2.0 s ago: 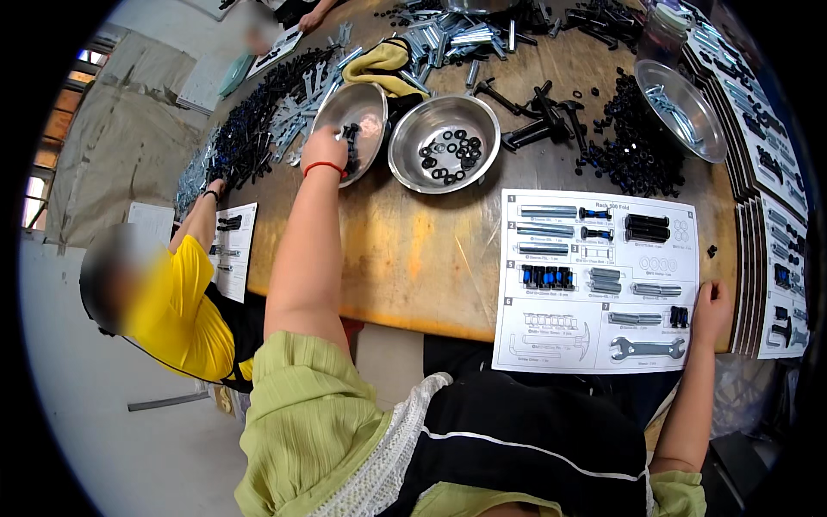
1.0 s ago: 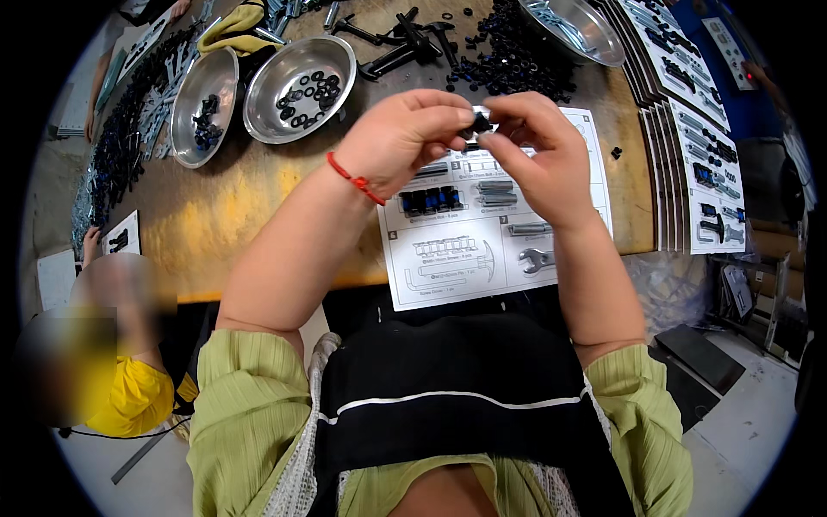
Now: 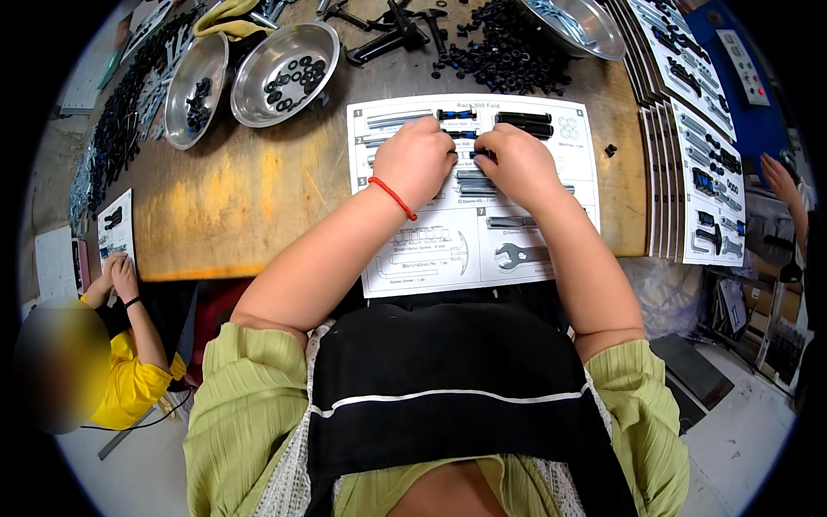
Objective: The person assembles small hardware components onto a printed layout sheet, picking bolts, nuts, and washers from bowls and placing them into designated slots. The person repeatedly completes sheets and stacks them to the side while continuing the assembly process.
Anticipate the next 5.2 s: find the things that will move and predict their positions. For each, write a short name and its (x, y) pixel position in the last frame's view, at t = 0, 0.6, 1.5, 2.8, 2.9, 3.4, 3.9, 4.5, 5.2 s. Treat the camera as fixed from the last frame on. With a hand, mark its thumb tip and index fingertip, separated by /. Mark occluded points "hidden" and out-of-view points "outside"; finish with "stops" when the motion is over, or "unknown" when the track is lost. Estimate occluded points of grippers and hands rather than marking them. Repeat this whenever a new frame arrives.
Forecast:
bunch of short black bolts: hidden hidden (459, 59) (409, 234) stops
left hand: (452, 157)/(447, 154) (436, 77)/(426, 68) (452, 69)/(443, 69) (405, 246)/(401, 218) (403, 247)/(401, 221) (372, 192)/(366, 165) (466, 76)/(464, 62) (450, 72)/(449, 66) (466, 78)/(460, 74)
right hand: (481, 158)/(480, 153) (477, 82)/(477, 70) (470, 67)/(476, 61) (428, 244)/(416, 216) (427, 244)/(414, 217) (488, 171)/(487, 145) (495, 89)/(503, 84) (510, 92)/(503, 91) (480, 78)/(479, 69)

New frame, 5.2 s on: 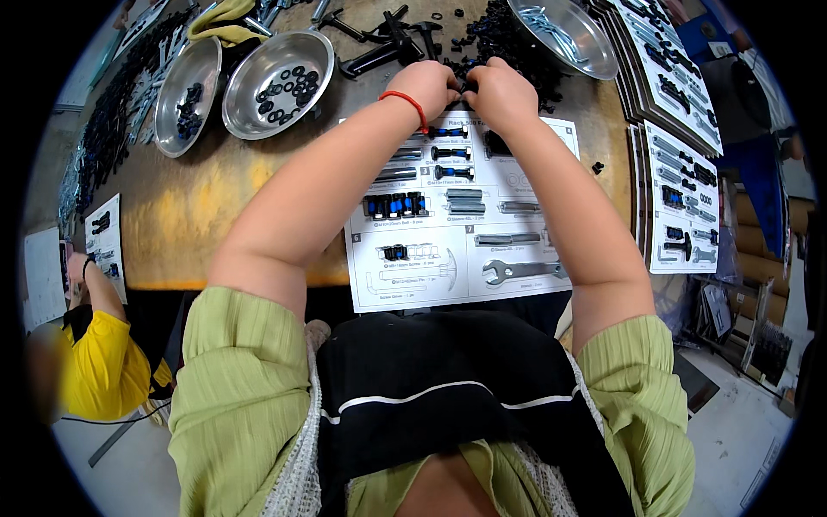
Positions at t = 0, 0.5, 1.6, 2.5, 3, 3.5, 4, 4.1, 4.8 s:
bunch of short black bolts: (464, 88) (432, 211) (427, 252) (417, 255) stops
black T-handle tool: hidden hidden hidden (422, 48) (388, 64) (428, 280) (419, 272) stops
left hand: (458, 91)/(453, 87) (414, 205)/(415, 198) (417, 263)/(413, 239) (326, 206)/(317, 199) (321, 208)/(315, 195) (389, 290)/(388, 266) (383, 277)/(382, 268) (383, 277)/(381, 267) (334, 227)/(327, 215)
right hand: (473, 92)/(472, 82) (450, 216)/(449, 201) (446, 258)/(447, 249) (423, 71)/(437, 50) (433, 72)/(428, 76) (463, 267)/(460, 259) (449, 275)/(450, 261) (447, 275)/(448, 261) (573, 53)/(581, 48)

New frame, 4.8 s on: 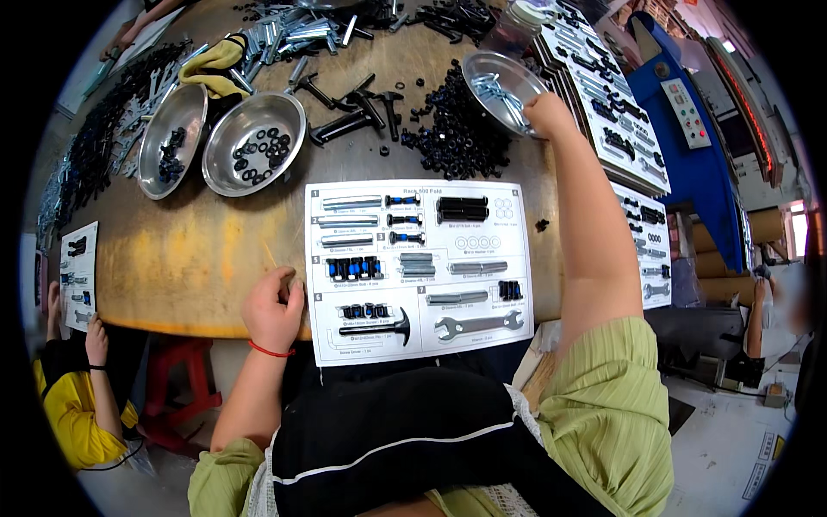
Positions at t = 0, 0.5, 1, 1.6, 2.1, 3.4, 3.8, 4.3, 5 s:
printed hardware layout sheet: (419, 270) (419, 270) (419, 270) (419, 270) (415, 270) (403, 277) stops
silver L-shaped hex key: (523, 119) (519, 102) (366, 346) (337, 354) (345, 355) stops
left hand: (295, 286)/(289, 274) (297, 285)/(291, 276) (303, 280)/(296, 273) (302, 281)/(296, 271) (326, 299)/(303, 261) (263, 250)/(259, 239) (481, 212)/(477, 198) (503, 197)/(498, 189) (507, 186)/(508, 170)
right hand: (518, 115)/(527, 109) (518, 90)/(525, 96) (384, 317)/(378, 311) (371, 348)/(370, 345) (522, 280)/(535, 261) (511, 167)/(514, 164) (539, 187)/(535, 178) (521, 222)/(520, 212) (522, 197)/(522, 183)

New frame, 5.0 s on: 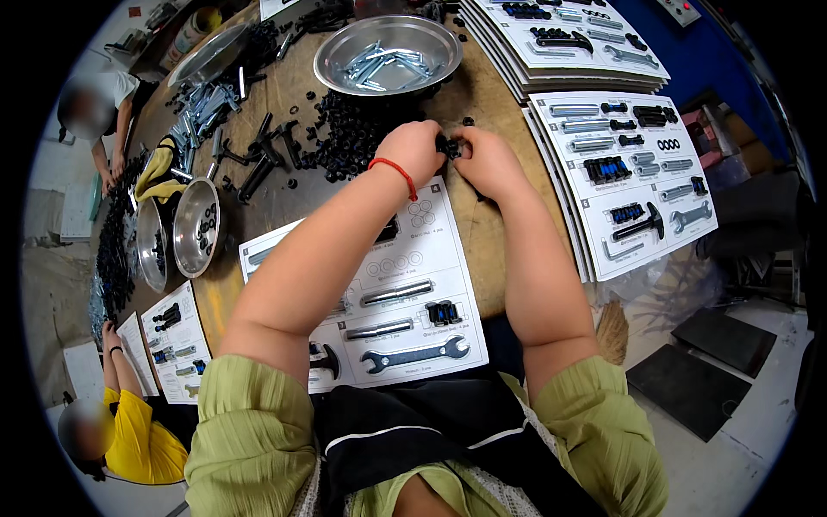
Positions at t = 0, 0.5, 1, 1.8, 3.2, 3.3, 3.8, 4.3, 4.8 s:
bunch of black nuts: (448, 146) (444, 165) (397, 229) (364, 254) stops
bunch of black washers: hidden hidden hidden (219, 219) (371, 284) (370, 276) (366, 279) (372, 280) (366, 289)
left hand: (437, 156)/(434, 136) (442, 169)/(432, 151) (415, 222)/(406, 208) (236, 227)/(229, 217) (391, 275)/(377, 268) (388, 276)/(373, 261) (390, 307)/(375, 270) (405, 308)/(390, 265) (375, 305)/(351, 258)
right hand: (461, 161)/(456, 144) (459, 167)/(464, 150) (438, 221)/(435, 199) (481, 223)/(481, 218) (419, 261)/(429, 258) (425, 257)/(437, 250) (397, 292)/(396, 262) (413, 292)/(413, 262) (427, 289)/(427, 261)

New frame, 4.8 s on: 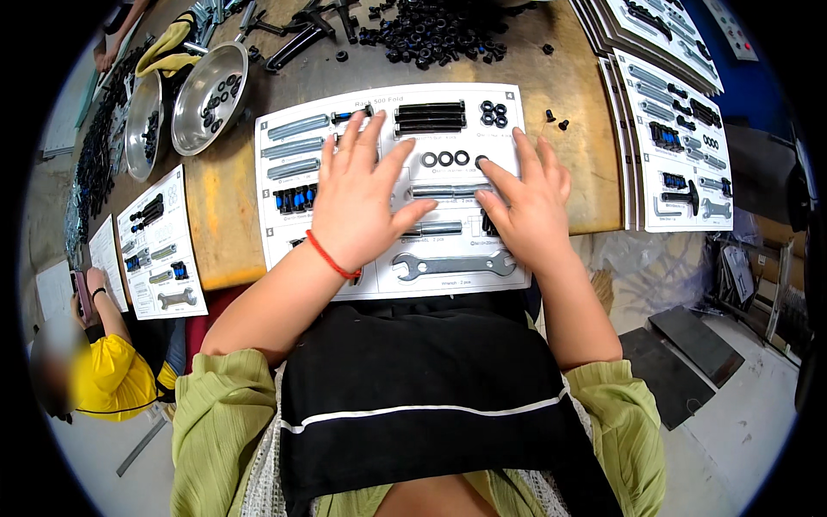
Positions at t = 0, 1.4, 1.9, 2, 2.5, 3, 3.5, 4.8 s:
printed hardware layout sheet: (392, 190) (393, 197) (390, 187) (395, 188) (415, 173) (415, 170) (343, 180) (343, 180)
left hand: (423, 201)/(408, 142) (261, 191)/(275, 178) (250, 173)/(272, 153) (258, 171)/(282, 148) (295, 165)/(319, 139) (293, 173)/(310, 142) (221, 203)/(224, 181) (121, 271)/(128, 269)
right hand: (481, 195)/(486, 167) (544, 193)/(548, 164) (581, 207)/(598, 176) (583, 211)/(603, 183) (624, 213)/(645, 191) (635, 200)/(656, 184) (506, 195)/(571, 162) (211, 220)/(206, 208)

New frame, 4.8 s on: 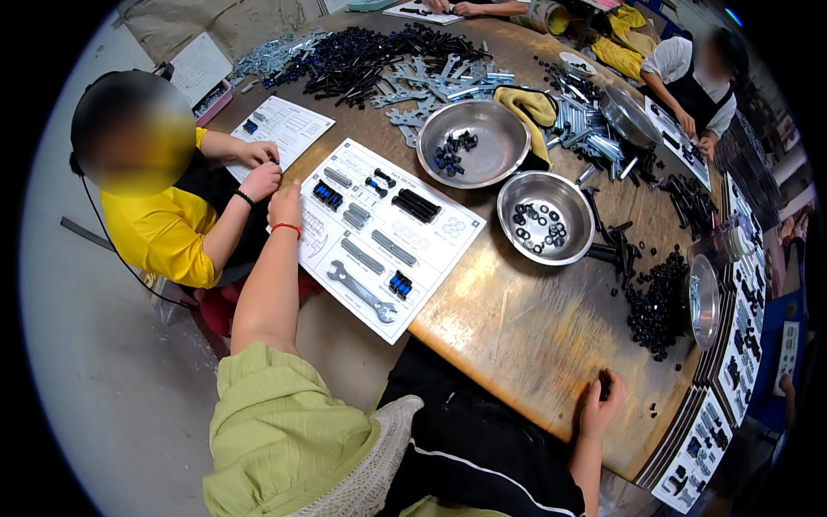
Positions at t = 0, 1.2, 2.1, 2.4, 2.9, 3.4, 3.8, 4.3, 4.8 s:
printed hardware layout sheet: (381, 235) (548, 374) (579, 383) stops
pair of silver metal pins: hidden hidden hidden hidden (550, 174) (593, 281) (571, 325) (571, 312) (576, 318)
left hand: (296, 181)/(295, 187) (477, 328)/(467, 318) (463, 202)/(442, 215) (460, 206)/(441, 218) (461, 205)/(440, 218) (457, 199)/(435, 211) (458, 195)/(437, 207) (458, 195)/(437, 207) (450, 195)/(437, 204)
right hand: (598, 383)/(607, 372) (620, 399)/(632, 388) (602, 208)/(599, 198) (567, 197)/(559, 186) (556, 185)/(548, 173) (599, 291)/(603, 285) (579, 340)/(582, 332) (579, 314)/(580, 309) (593, 296)/(599, 285)

